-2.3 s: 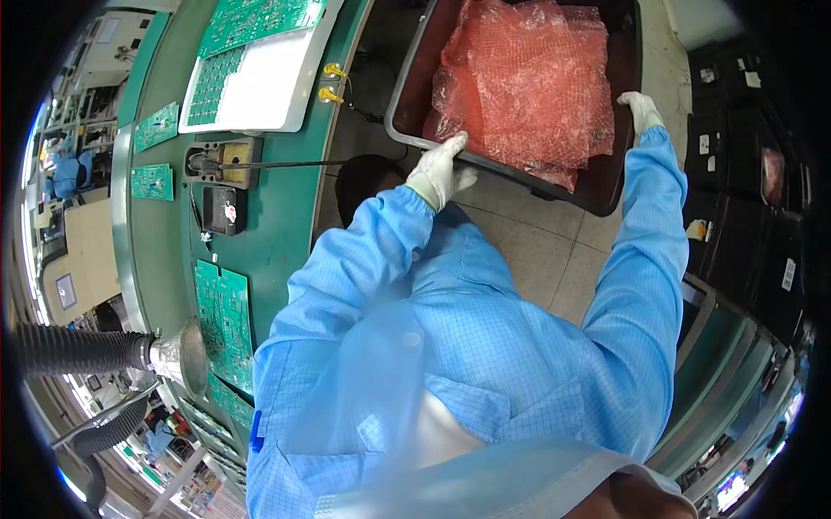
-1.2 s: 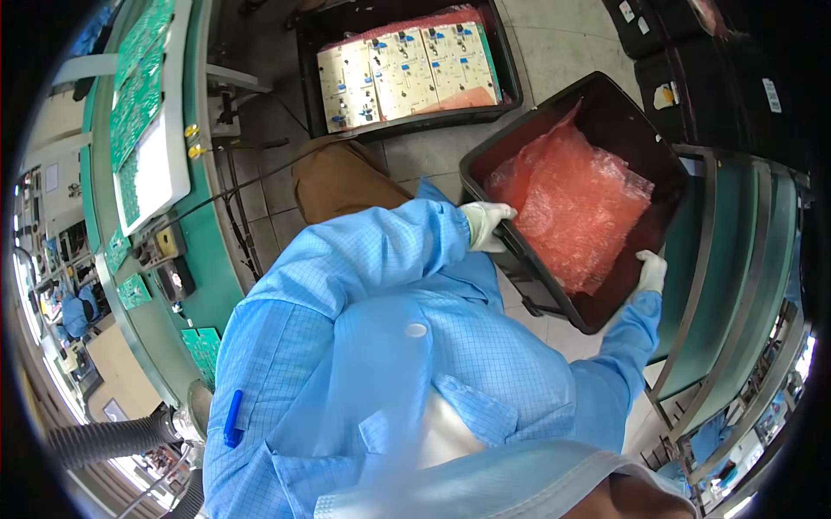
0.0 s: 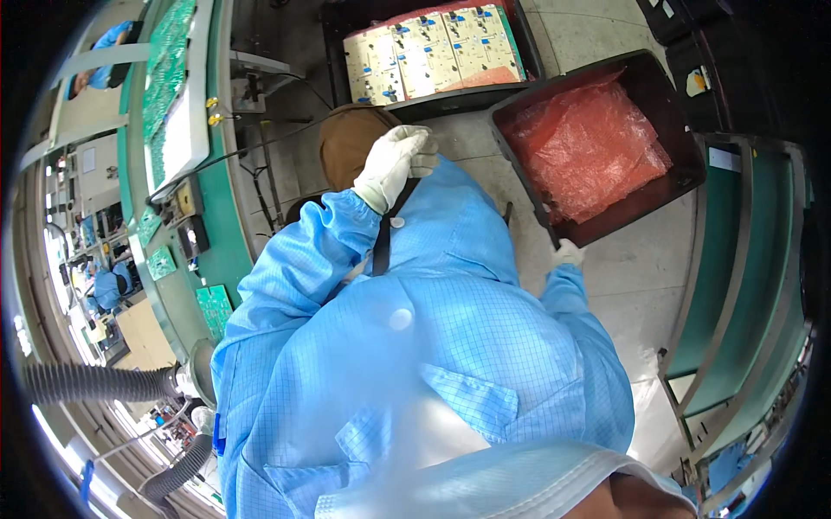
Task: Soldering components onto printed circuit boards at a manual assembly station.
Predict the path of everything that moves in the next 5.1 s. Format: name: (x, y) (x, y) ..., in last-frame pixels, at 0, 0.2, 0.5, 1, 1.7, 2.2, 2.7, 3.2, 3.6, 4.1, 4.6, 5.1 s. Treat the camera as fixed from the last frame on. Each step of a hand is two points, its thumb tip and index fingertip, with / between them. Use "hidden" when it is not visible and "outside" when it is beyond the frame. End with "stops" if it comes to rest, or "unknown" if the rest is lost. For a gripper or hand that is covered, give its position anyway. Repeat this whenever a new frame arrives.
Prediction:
black bin with red bubble wrap: (597, 145) (602, 142) (609, 105) (610, 81) (610, 81) (610, 81) (614, 90) (611, 90) (616, 85) (624, 61) stops
black bin of cream circuit boards: (432, 54) (432, 54) (432, 54) (432, 54) (432, 54) (432, 54) (432, 54) (432, 54) (432, 61) (431, 61) (435, 45) outside
left hand: (423, 132)/(428, 133) (402, 149)/(406, 147) (366, 132)/(369, 132) (366, 96)/(365, 92) (401, 107)/(400, 109) (451, 147)/(452, 143) (518, 112)/(514, 112) (487, 111)/(482, 128) (451, 117)/(460, 129) (431, 130)/(439, 136) (423, 129)/(427, 133) (420, 98)/(426, 101)
right hand: (561, 235)/(572, 232) (581, 237)/(598, 224) (636, 198)/(653, 200) (513, 175)/(513, 180) (601, 100)/(608, 95) (590, 150)/(580, 155) (587, 169)/(585, 167) (606, 151)/(604, 148) (614, 150)/(619, 159) (526, 50)/(533, 51) (529, 47)/(537, 44) (576, 2)/(585, 6)

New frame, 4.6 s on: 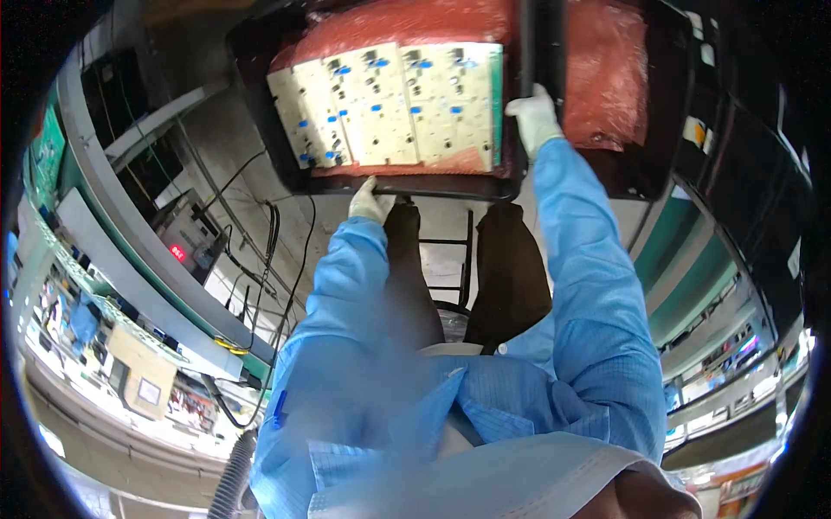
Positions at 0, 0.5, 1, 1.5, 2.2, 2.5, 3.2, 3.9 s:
black bin of cream circuit boards: (387, 93) (438, 101) (672, 150) (628, 97) (651, 110) (637, 98) (573, 75) (579, 59)
left hand: (376, 178)/(380, 176) (381, 211)/(387, 214) (586, 221)/(590, 217) (604, 247)/(600, 239) (542, 149)/(538, 151) (521, 155)/(517, 156) (446, 159)/(440, 161) (496, 332)/(481, 319)
right hand: (507, 103)/(517, 85) (596, 148)/(604, 126) (735, 178)/(734, 165) (739, 155)/(742, 145) (749, 175)/(753, 172) (756, 147)/(757, 139) (731, 140)/(732, 130) (706, 117)/(714, 116)

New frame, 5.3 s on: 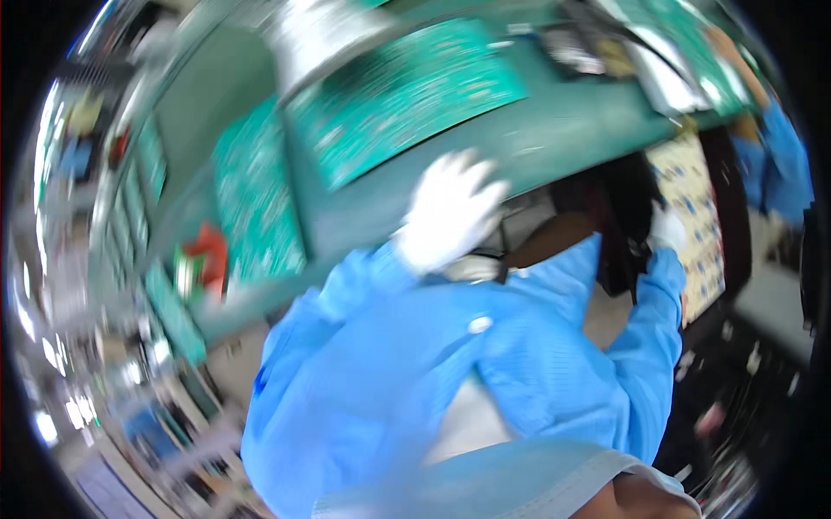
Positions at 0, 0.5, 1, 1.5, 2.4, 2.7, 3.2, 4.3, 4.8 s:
black bin of cream circuit boards: (688, 221) (688, 215) (688, 209) (687, 201) stops
green circuit board panel: (256, 195) (256, 195) (256, 195) (256, 195) (249, 179) (169, 315) (189, 283) (178, 296) (178, 296)
solder wire: hidden (272, 279) (272, 279) (332, 260) (354, 249) (330, 265) (320, 281) (376, 419) (377, 295)
left hand: (493, 217)/(504, 188) (424, 228)/(407, 202) (422, 228)/(410, 209) (427, 244)/(424, 234) (224, 225)/(210, 233) (165, 350)/(156, 346) (191, 317)/(186, 322) (381, 342)/(380, 328) (370, 308)/(362, 291)
right hand: (655, 200)/(664, 209) (483, 237)/(485, 233) (483, 197)/(481, 195) (487, 241)/(476, 230) (472, 186)/(482, 179) (470, 192)/(481, 187) (472, 207)/(475, 200) unknown

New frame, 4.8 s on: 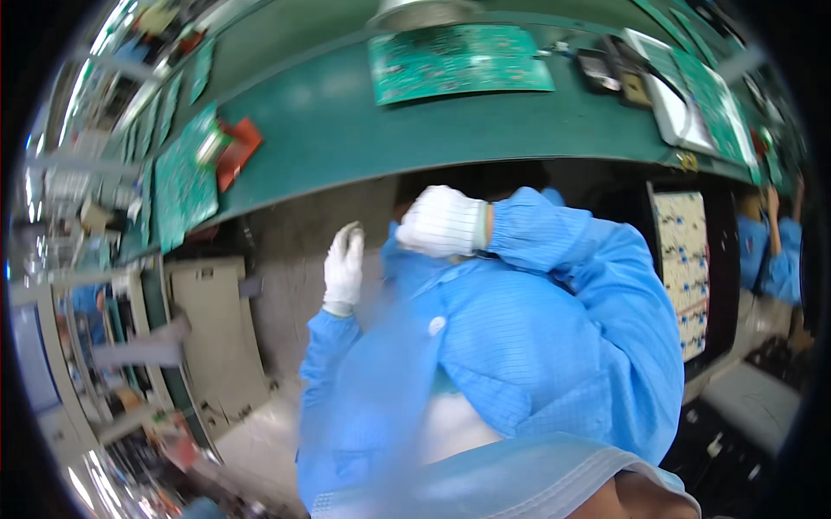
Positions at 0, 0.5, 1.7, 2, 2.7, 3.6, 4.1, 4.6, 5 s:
green circuit board panel: (460, 64) (460, 64) (451, 81) (445, 89) stops
solder wire: (370, 231) (458, 104) (445, 130) (450, 113) (461, 72) (473, 83) (476, 80) (508, 101) (505, 111)
rotary encoder with blue shaft: hidden hidden hidden (542, 73) (464, 78) hidden hidden (494, 94) (496, 101)
rotary encoder with blue shaft: hidden hidden hidden (548, 64) hidden (487, 58) (482, 60) stops
left hand: (358, 240)/(356, 229) (471, 94)/(451, 98) (443, 115)/(446, 108) (509, 114)/(480, 85) (482, 103)/(453, 77) (483, 103)/(457, 73) (472, 96)/(465, 75) (490, 107)/(494, 95) (486, 113)/(496, 100)
right hand: (412, 245)/(421, 238) (704, 98)/(708, 97) (698, 65)/(701, 68) (558, 77)/(542, 80) (494, 85)/(484, 72) (494, 71)/(496, 67) (489, 77)/(491, 68) (482, 73)/(489, 63) (481, 73)/(489, 63)

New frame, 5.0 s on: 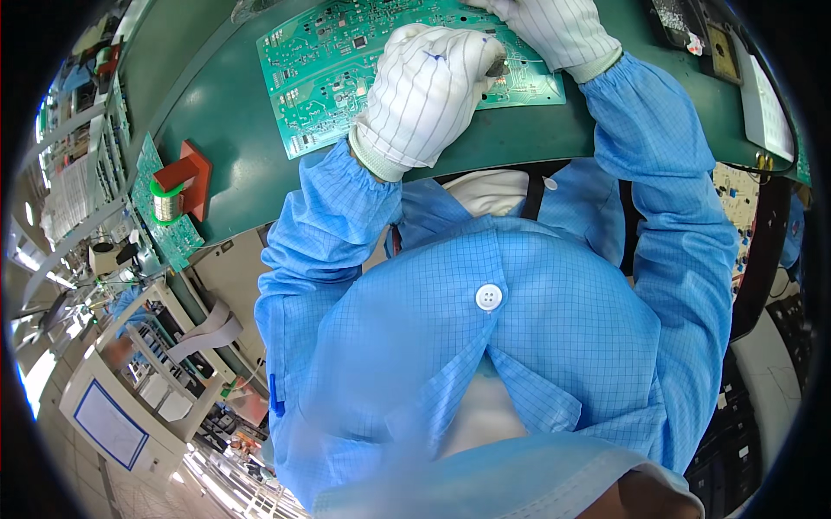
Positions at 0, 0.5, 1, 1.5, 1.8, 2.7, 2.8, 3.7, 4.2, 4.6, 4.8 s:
solder wire: (517, 61) (496, 43) (382, 71) outside outside outside outside outside outside (432, 17) (430, 15)
black soldering iron: hidden hidden hidden (629, 70) (575, 63) (566, 61) (566, 61) (564, 62) (576, 69) (483, 89) (473, 85)
rotary encoder with blue shaft: (499, 70) (497, 67) (487, 99) stops
left hand: (484, 73)/(498, 58) (469, 72)/(468, 50) (385, 110)/(352, 100) outside outside outside outside (464, 16)/(414, 10) (422, 3)/outside (410, 21)/(392, 22) (408, 18)/(392, 20)
right hand: (469, 1)/outside outside unknown

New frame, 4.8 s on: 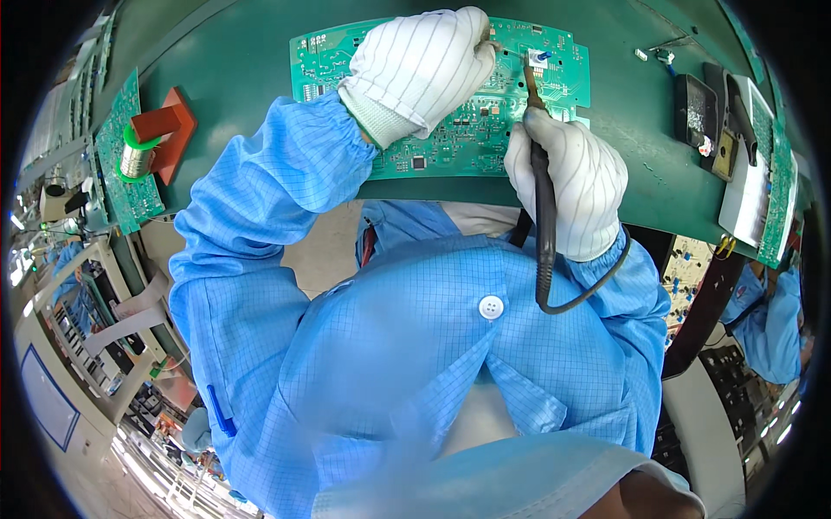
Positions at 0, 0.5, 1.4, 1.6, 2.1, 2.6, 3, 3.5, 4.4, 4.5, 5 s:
solder wire: (506, 49) (506, 55) (533, 16) (524, 19) (479, 68) (494, 75) (490, 73) stops
black soldering iron: (539, 140) (536, 137) (524, 139) (549, 158) (616, 139) (623, 136) (612, 133) (604, 136) (600, 142) (592, 146) (591, 144)
left hand: (484, 42)/(469, 37) (484, 57)/(477, 44) (546, 48)/(482, 22) (529, 51)/(465, 23) (465, 73)/(452, 63) (474, 75)/(462, 64) (470, 70)/(469, 58) (459, 69)/(457, 57) (446, 76)/(450, 67) (446, 78)/(450, 69) (454, 79)/(455, 66)
right hand: (525, 142)/(533, 109) (522, 140)/(528, 104) (515, 131)/(518, 115) (529, 164)/(540, 138) (589, 147)/(611, 132) (607, 143)/(618, 127) (601, 151)/(606, 135) (590, 151)/(597, 140) (576, 159)/(585, 143) (575, 162)/(580, 145) (576, 167)/(581, 146)

